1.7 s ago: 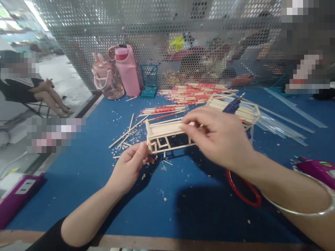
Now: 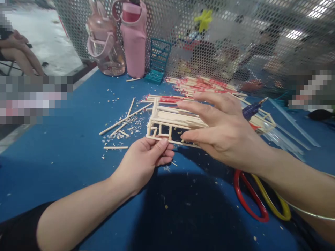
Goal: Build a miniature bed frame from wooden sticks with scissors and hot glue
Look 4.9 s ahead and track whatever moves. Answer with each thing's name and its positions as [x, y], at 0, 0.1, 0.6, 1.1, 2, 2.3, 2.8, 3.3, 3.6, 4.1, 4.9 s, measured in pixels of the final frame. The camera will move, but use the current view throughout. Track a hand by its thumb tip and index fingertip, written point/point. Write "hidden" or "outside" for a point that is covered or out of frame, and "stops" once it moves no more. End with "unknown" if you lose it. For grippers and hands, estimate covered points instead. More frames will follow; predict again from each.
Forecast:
left hand: [169, 139]/[172, 145] [170, 139]/[173, 145] [171, 137]/[172, 145] [171, 138]/[172, 144] [167, 138]/[172, 143] [167, 138]/[172, 144] [166, 139]/[171, 142] [172, 150]/[169, 156] [172, 156]/[171, 153] [177, 179]/[175, 165] [175, 161]/[180, 146]
right hand: [187, 134]/[183, 140] [187, 135]/[182, 141] [191, 136]/[188, 144] [189, 136]/[187, 144] [186, 141]/[185, 140] [186, 140]/[184, 140] [204, 139]/[196, 139] [210, 149]/[207, 153] [205, 149]/[203, 152] [203, 146]/[200, 147] [207, 152]/[200, 154]

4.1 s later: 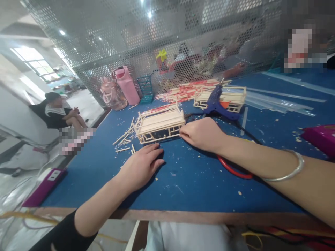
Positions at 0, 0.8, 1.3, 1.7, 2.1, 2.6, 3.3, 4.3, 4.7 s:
left hand: [162, 160]/[164, 153] [160, 149]/[165, 138] [158, 148]/[164, 137] [158, 148]/[163, 138] [158, 148]/[163, 136] [158, 148]/[164, 137] [124, 152]/[130, 142] [130, 161]/[132, 160] [128, 166]/[132, 163]
right hand: [181, 133]/[184, 136] [187, 137]/[186, 141] [187, 137]/[186, 141] [186, 137]/[186, 141] [186, 137]/[186, 140] [186, 136]/[186, 141] [184, 130]/[184, 134] [184, 122]/[181, 124] [184, 121]/[182, 123]

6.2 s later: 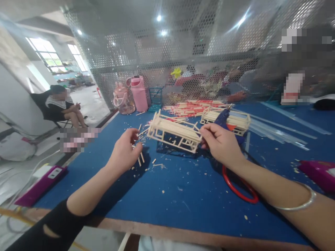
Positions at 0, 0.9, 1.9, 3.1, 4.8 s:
scissors with red and yellow handles: [231, 176] [231, 176] [231, 176] hidden [218, 174]
short wooden stick: [135, 145] hidden hidden [193, 155] [193, 163]
left hand: [140, 143]/[141, 136] [157, 131]/[153, 136] [123, 155]/[124, 156] [192, 158]/[195, 165] [192, 165]/[198, 172]
right hand: [200, 129]/[199, 135] [180, 161]/[189, 163] [210, 170]/[210, 168] unknown

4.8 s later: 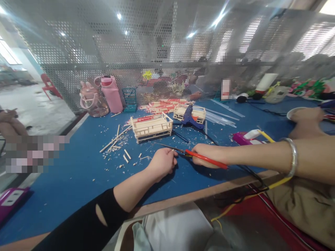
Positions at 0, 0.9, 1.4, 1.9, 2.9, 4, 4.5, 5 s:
miniature wooden stick bed frame: [152, 128] [152, 128] [152, 128] [152, 128] [153, 133] [155, 133] [156, 133] [158, 131]
scissors with red and yellow handles: [192, 154] [204, 155] [202, 150] [199, 145] [204, 144] stops
short wooden stick: [173, 151] [171, 159] stops
left hand: [173, 154]/[178, 157] [129, 106]/[130, 108] [141, 111]/[141, 109] [132, 100]/[131, 98] [148, 137]/[151, 127] [151, 137]/[153, 120] stops
right hand: [197, 164]/[201, 165] [202, 158]/[203, 157] unknown

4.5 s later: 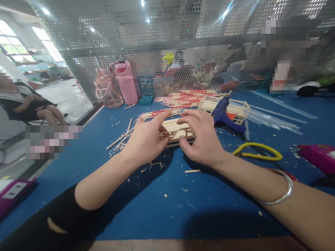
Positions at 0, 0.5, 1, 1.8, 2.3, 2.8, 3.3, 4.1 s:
scissors with red and yellow handles: [242, 153] [242, 153] [242, 153] [240, 158] [261, 176] [244, 185] [240, 176] [235, 181]
tiny cut wooden stick piece: [171, 135] [170, 136] [196, 162] [205, 160] [202, 150] [211, 158] [220, 165] [208, 161]
left hand: [166, 136]/[171, 113] [167, 136]/[172, 114] [194, 163]/[191, 176] [208, 161]/[200, 175] [210, 152]/[205, 164] [219, 162]/[216, 175] [235, 173]/[226, 181] [213, 165]/[217, 185]
right hand: [182, 135]/[177, 125] [172, 137]/[171, 145] [198, 160]/[201, 170] [262, 167]/[231, 147] [262, 202]/[230, 163] [226, 204]/[217, 178] [239, 189]/[231, 175] [236, 193]/[238, 192]

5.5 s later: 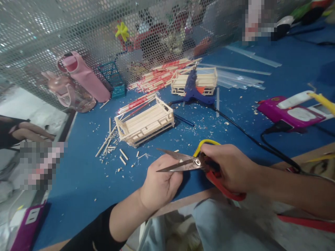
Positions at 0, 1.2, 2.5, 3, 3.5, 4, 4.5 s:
scissors with red and yellow handles: [203, 164] [202, 160] [207, 164] [206, 162] [220, 150] [206, 139] [203, 164]
tiny cut wooden stick piece: [177, 152] [182, 158] [183, 163] [185, 162] [186, 159] [168, 154] [146, 147]
left hand: [180, 166]/[195, 166] [179, 161]/[189, 164] [195, 166]/[191, 182] [194, 167]/[189, 183] [193, 162]/[188, 181] [172, 154]/[172, 168] [142, 149]/[142, 153]
right hand: [209, 170]/[209, 166] [209, 166]/[206, 163] [216, 171]/[211, 167] [216, 171]/[213, 166] [218, 158]/[224, 160] [187, 135]/[194, 134] [153, 139]/[153, 143]

